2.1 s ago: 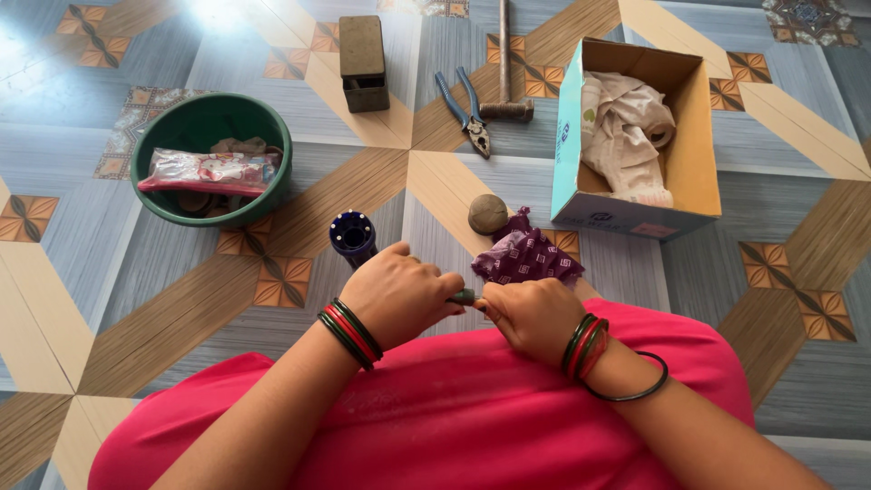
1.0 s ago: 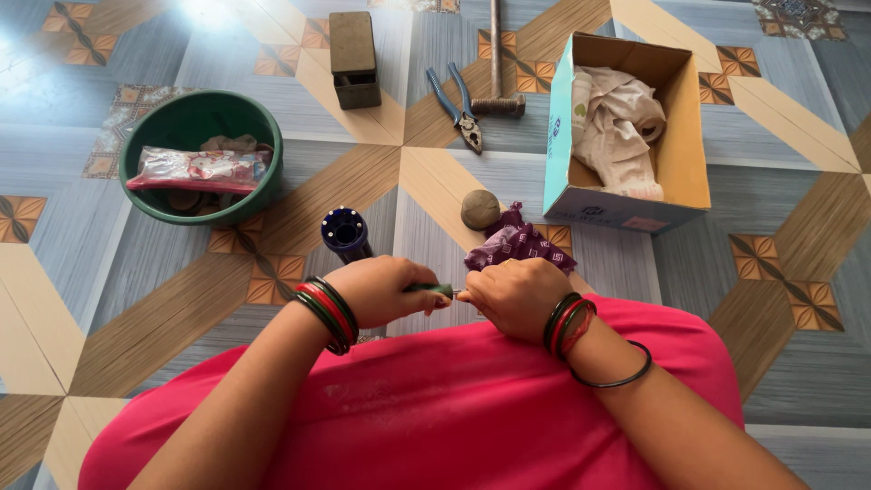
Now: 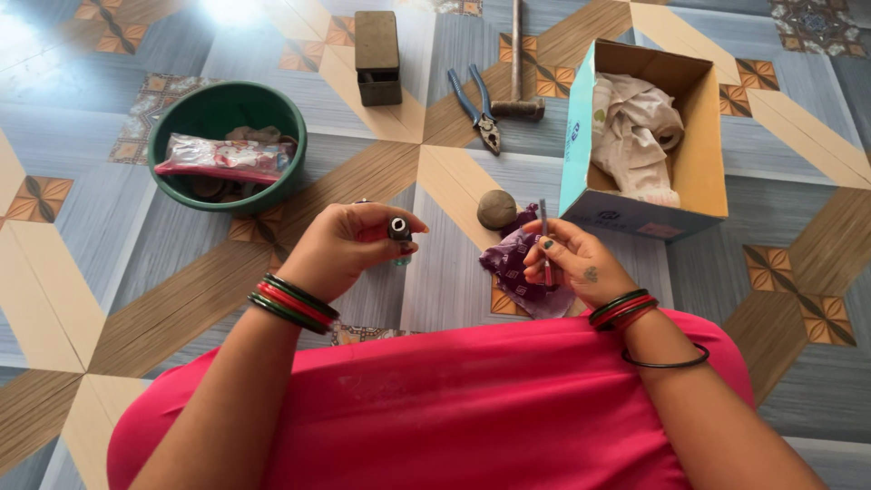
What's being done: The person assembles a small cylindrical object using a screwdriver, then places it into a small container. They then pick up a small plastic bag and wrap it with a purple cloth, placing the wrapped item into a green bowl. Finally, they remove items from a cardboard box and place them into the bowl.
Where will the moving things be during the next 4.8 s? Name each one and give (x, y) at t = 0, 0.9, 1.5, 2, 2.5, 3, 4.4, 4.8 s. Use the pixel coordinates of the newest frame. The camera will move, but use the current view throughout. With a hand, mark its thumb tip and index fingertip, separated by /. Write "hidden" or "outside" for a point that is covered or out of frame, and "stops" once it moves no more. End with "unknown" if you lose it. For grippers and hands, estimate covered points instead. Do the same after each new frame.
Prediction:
green screwdriver handle: (400, 237) (296, 183) (290, 178) (264, 141) (266, 141) (266, 141) (375, 192) (362, 213)
metal screwdriver bit: (544, 237) (415, 214) (369, 211) (366, 215) hidden hidden hidden hidden
left hand: (406, 246)/(419, 228) (255, 150)/(268, 144) (257, 132)/(272, 129) (275, 131)/(281, 133) (275, 131)/(281, 133) (276, 131)/(282, 133) (319, 154)/(324, 154) (298, 145)/(299, 144)
right hand: (545, 240)/(527, 230) (434, 245)/(430, 229) (364, 209)/(372, 203) (368, 217)/(374, 216) (365, 223)/(371, 221) (372, 236)/(378, 231) (385, 193)/(378, 163) (363, 218)/(353, 193)

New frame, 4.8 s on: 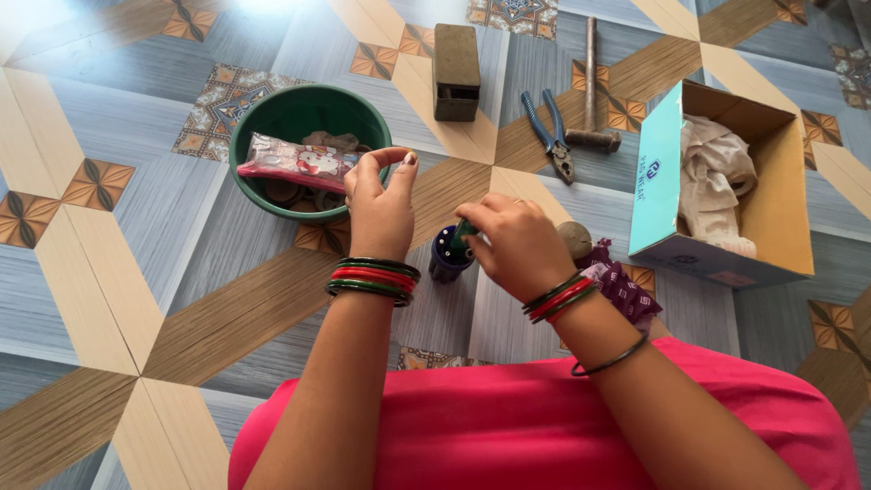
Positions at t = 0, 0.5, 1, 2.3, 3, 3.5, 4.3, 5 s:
dark blue cylindrical bit holder: (449, 255) (449, 255) (449, 255) (449, 255) (449, 255) (449, 255) (449, 255) (470, 256)
round brown lid: (574, 240) (574, 240) (574, 240) (574, 240) (512, 221) (489, 223) hidden hidden
purple patterned cloth: (618, 287) (618, 287) (589, 302) (602, 274) (689, 296) (711, 293) (669, 313) (653, 315)
left hand: (410, 161)/(404, 158) (412, 161)/(407, 158) (435, 180)/(420, 169) (490, 229)/(477, 203) (540, 277)/(541, 224) (507, 252)/(514, 224) (385, 306)/(371, 263) (474, 287)/(476, 220)
right hand: (467, 242)/(460, 215) (460, 257)/(454, 231) (577, 274)/(605, 234) (591, 259)/(591, 237) (655, 285)/(651, 264) (642, 285)/(629, 265) (625, 296)/(618, 271) (608, 301)/(602, 274)

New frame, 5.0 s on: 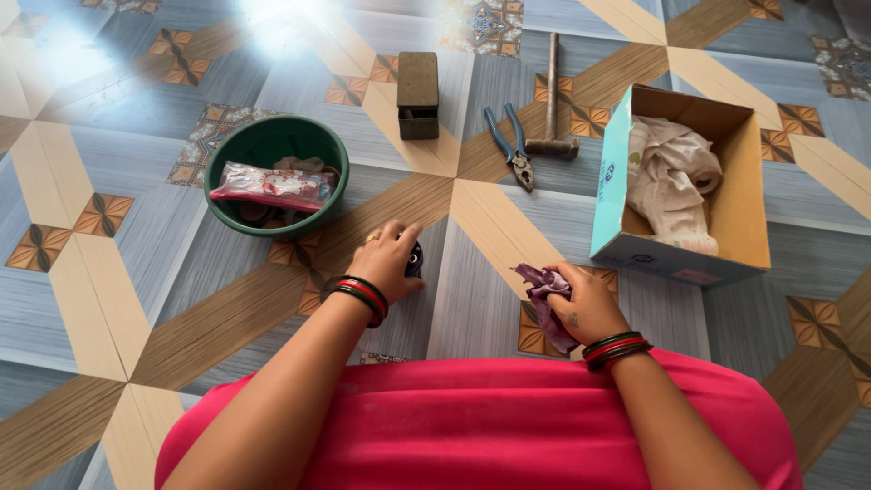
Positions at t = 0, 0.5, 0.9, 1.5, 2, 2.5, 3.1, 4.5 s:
dark blue cylindrical bit holder: (412, 259) (351, 277) (333, 280) (306, 284) stops
purple patterned cloth: (547, 301) (549, 302) (548, 304) (540, 303) (545, 299) (544, 298) (547, 298) (495, 281)
green plastic bowl: (276, 176) (276, 176) (281, 176) (316, 188) (441, 240) stops
pink cartoon-print plastic pouch: (272, 186) (272, 186) (272, 186) (272, 186) (443, 252) (452, 247) (404, 184) (525, 233)
left hand: (420, 288)/(419, 224) (344, 270)/(339, 240) (355, 266)/(329, 226) (393, 259)/(378, 228) (431, 264)/(440, 239) (418, 241)/(425, 236) (372, 185)/(378, 191) (474, 258)/(481, 244)
right hand: (551, 294)/(547, 269) (552, 295)/(549, 270) (550, 296)/(545, 271) (545, 298)/(539, 273) (549, 294)/(544, 268) (548, 292)/(544, 267) (550, 293)/(546, 267) (496, 323)/(492, 268)

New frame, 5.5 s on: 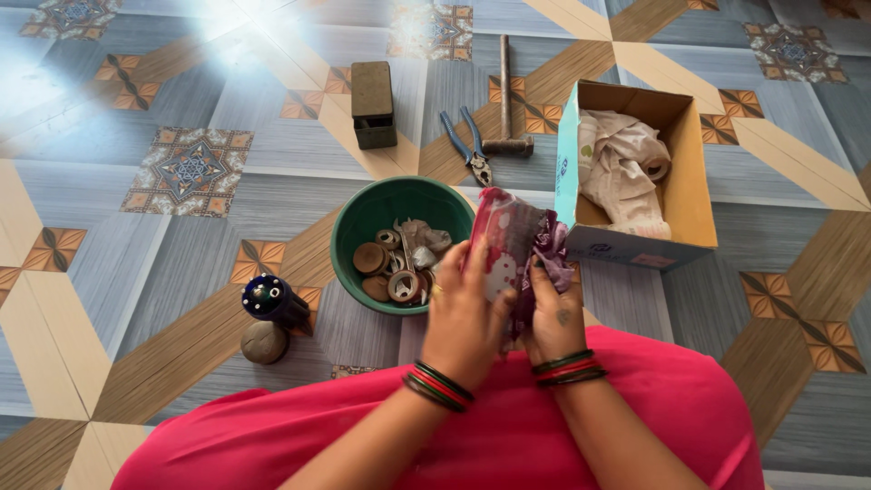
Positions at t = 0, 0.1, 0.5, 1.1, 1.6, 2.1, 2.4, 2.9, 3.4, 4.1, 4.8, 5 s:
purple patterned cloth: (547, 255) (538, 263) (514, 242) (526, 236) (453, 281) (478, 279) (505, 280) (551, 252) (556, 261) (569, 268) (529, 217) (482, 253)
pink cartoon-print plastic pouch: (502, 259) (496, 252) (489, 293) (494, 321) (444, 260) (450, 268) (475, 288) (478, 275) (503, 301) (516, 266) (524, 307) (511, 301)
left hand: (506, 295)/(477, 239) (508, 291)/(459, 238) (501, 287)/(476, 237) (486, 282)/(517, 290) (423, 252)/(463, 263) (443, 270)/(443, 241) (459, 273)/(476, 253) (469, 274)/(468, 265) (489, 282)/(484, 282) (512, 291)/(472, 249) (515, 329)/(500, 285) (488, 294)/(466, 266)
right hand: (535, 264)/(538, 250) (528, 268)/(523, 252) (511, 284)/(503, 258) (510, 250)/(533, 208) (447, 326)/(457, 265) (475, 313)/(467, 291) (503, 283)/(487, 268) (536, 267)/(533, 258) (542, 259)/(528, 256) (532, 268)/(530, 269) (523, 259)/(537, 218) (484, 306)/(487, 268)

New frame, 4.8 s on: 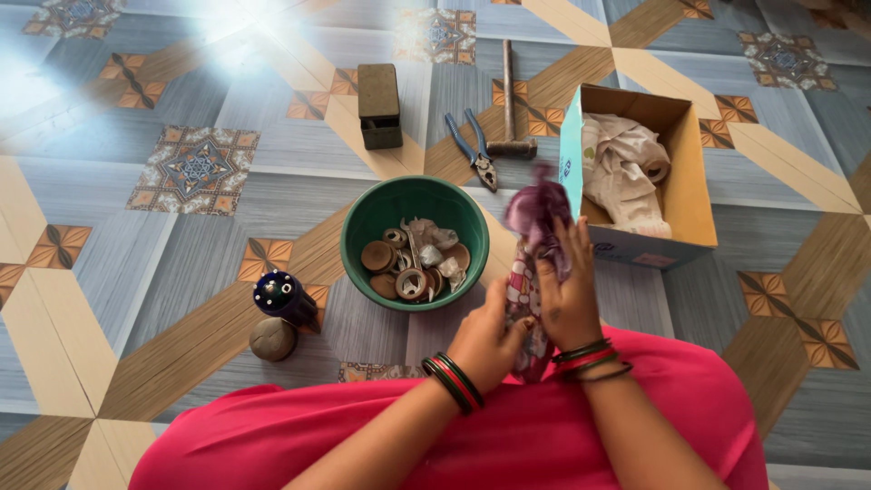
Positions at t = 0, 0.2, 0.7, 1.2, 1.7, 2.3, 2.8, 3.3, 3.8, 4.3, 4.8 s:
purple patterned cloth: (538, 214) (491, 249) (550, 265) (520, 258) (469, 277) (545, 223) (526, 228) (571, 217) (436, 236) (442, 230) (513, 208)
pink cartoon-print plastic pouch: (532, 302) (520, 296) (489, 281) (512, 311) (502, 258) (530, 307) (521, 304) (490, 262) (458, 215) (464, 228) (500, 282)
left hand: (521, 325)/(506, 282) (495, 291)/(473, 263) (490, 292)/(468, 250) (520, 326)/(502, 267) (487, 295)/(480, 263) (517, 334)/(511, 272) (508, 332)/(508, 270) (484, 270)/(477, 234) (446, 261)/(447, 232) (455, 275)/(455, 249) (481, 284)/(483, 249)
right hand: (532, 255)/(545, 215) (493, 301)/(495, 264) (581, 272)/(568, 251) (510, 264)/(519, 243) (485, 308)/(470, 268) (558, 197)/(551, 207) (536, 211)/(532, 219) (598, 198)/(587, 187) (450, 255)/(444, 220) (440, 272)/(451, 232) (518, 222)/(524, 205)

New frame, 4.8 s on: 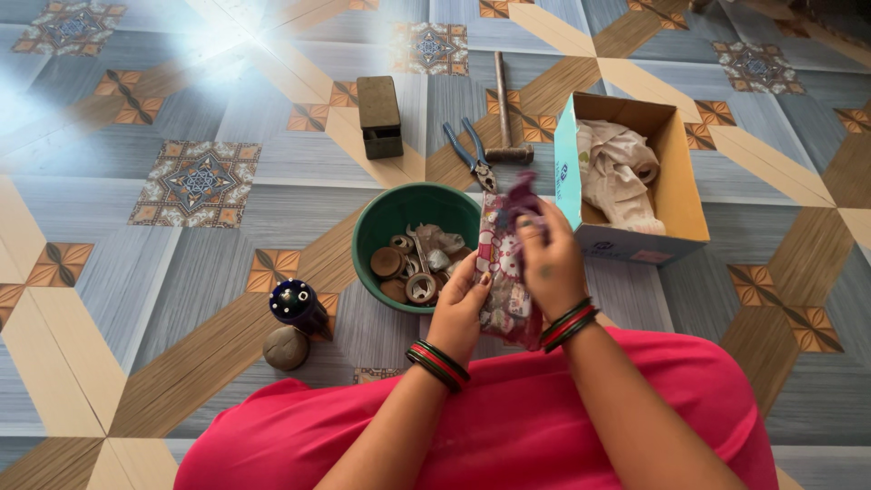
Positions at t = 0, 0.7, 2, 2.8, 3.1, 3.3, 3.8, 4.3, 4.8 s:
purple patterned cloth: (520, 207) (549, 278) (450, 288) (515, 279) (564, 244) (479, 216) (533, 235) (523, 267) (532, 272)
pink cartoon-print plastic pouch: (506, 279) (530, 249) (421, 239) (465, 258) (456, 260) (485, 284) (515, 274) (485, 272) (493, 302)
left hand: (489, 282)/(488, 248) (543, 298)/(510, 246) (424, 241)/(424, 231) (469, 253)/(458, 242) (460, 256)/(450, 241) (493, 274)/(498, 263) (503, 289)/(515, 266) (483, 263)/(484, 247) (480, 302)/(485, 297)
right hand: (526, 220)/(529, 204) (555, 235)/(520, 235) (461, 329)/(449, 296) (509, 284)/(512, 278) (576, 233)/(574, 239) (483, 261)/(489, 219) (551, 203)/(532, 221) (515, 261)/(503, 268) (541, 256)/(537, 262)

